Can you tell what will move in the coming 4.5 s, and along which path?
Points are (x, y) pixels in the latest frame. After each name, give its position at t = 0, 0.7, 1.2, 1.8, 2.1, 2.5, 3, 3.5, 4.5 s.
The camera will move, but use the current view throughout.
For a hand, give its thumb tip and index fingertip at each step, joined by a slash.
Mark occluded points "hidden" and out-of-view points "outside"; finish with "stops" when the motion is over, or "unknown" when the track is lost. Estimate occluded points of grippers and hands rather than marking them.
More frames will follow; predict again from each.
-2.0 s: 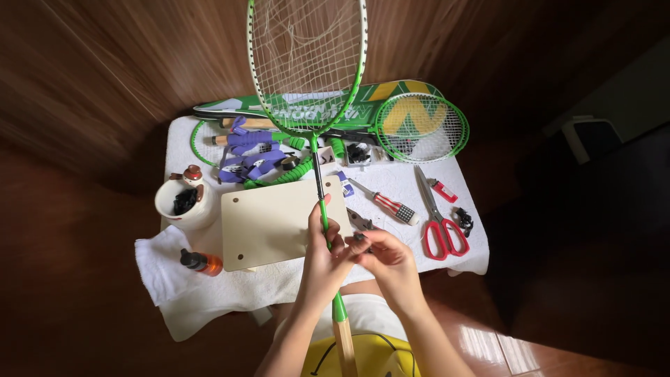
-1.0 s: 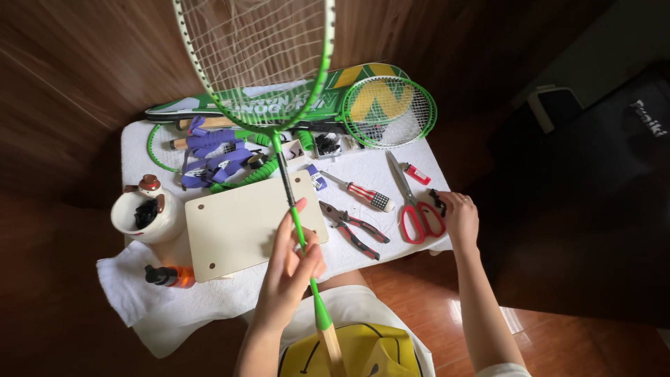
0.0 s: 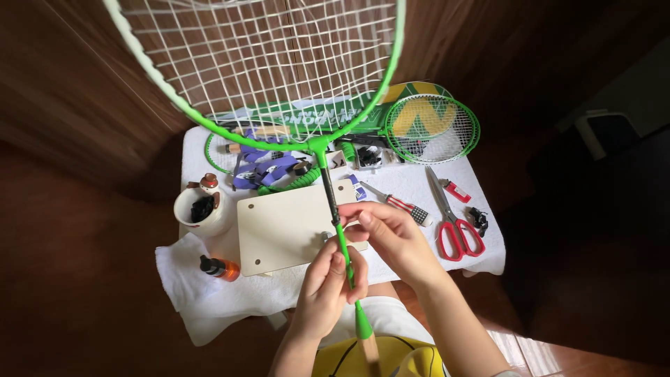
green and white badminton racket with bare wooden handle: (326, 180) (353, 190) (361, 194) (373, 200) (384, 206) (373, 194) (382, 199) (348, 181) (336, 185)
left hand: (338, 252)/(364, 233) (354, 264)/(374, 250) (360, 267)/(379, 252) (365, 267)/(373, 254) (365, 266)/(374, 256) (367, 266)/(373, 255) (366, 264)/(368, 251) (351, 250)/(358, 239) (342, 254)/(369, 240)
right hand: (364, 218)/(342, 211) (367, 242)/(368, 228) (367, 245)/(369, 236) (373, 242)/(375, 233) (379, 244)/(379, 238) (379, 231)/(379, 228) (380, 234)/(378, 232) (371, 234)/(366, 231) (491, 217)/(490, 221)

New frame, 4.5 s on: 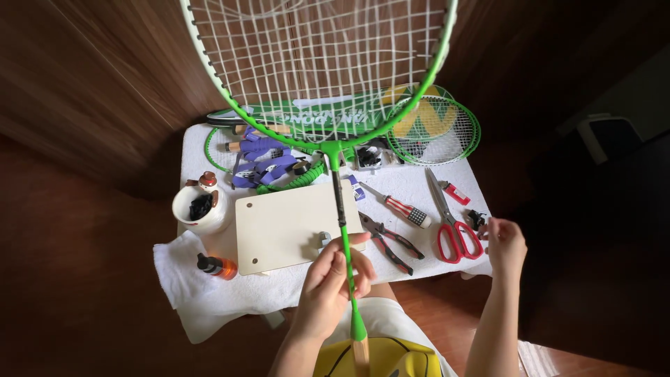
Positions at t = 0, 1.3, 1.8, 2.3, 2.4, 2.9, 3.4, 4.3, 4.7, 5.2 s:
green and white badminton racket with bare wooden handle: (336, 182) (313, 179) (338, 190) (298, 177) (293, 176) (304, 184) (301, 169) (303, 179) (342, 178) (350, 189)
left hand: (341, 252)/(369, 239) (338, 211)/(340, 209) (346, 238)/(348, 192) (333, 224)/(322, 189) (334, 222)/(325, 207) (331, 219)/(340, 190) (326, 212)/(304, 183) (333, 218)/(343, 192) (351, 231)/(363, 237) (363, 239)/(360, 244)
right hand: (491, 217)/(490, 221) (348, 283)/(335, 289) (360, 288)/(357, 288) (355, 277)/(358, 253) (353, 276)/(358, 245) (367, 271)/(361, 248) (356, 273)/(357, 255) (353, 277)/(354, 260) (375, 206)/(366, 196) (361, 223)/(352, 213)

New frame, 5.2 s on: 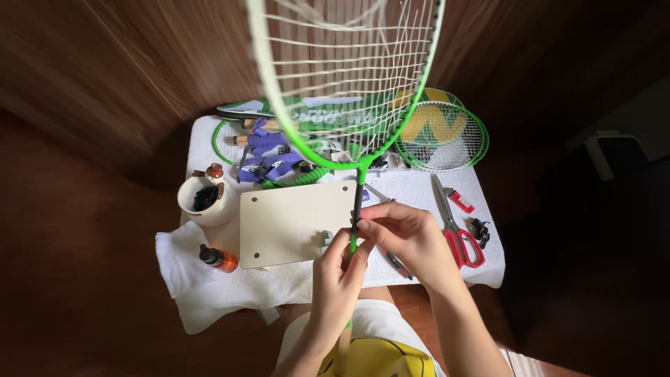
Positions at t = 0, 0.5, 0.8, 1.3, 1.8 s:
left hand: (369, 244)/(366, 248) (358, 250)/(360, 243) (367, 252)/(367, 237) (363, 249)/(372, 245) (357, 252)/(369, 242)
right hand: (368, 228)/(360, 217) (364, 230)/(358, 224) (366, 228)/(366, 224) (364, 230)/(366, 229) (366, 233)/(367, 232)

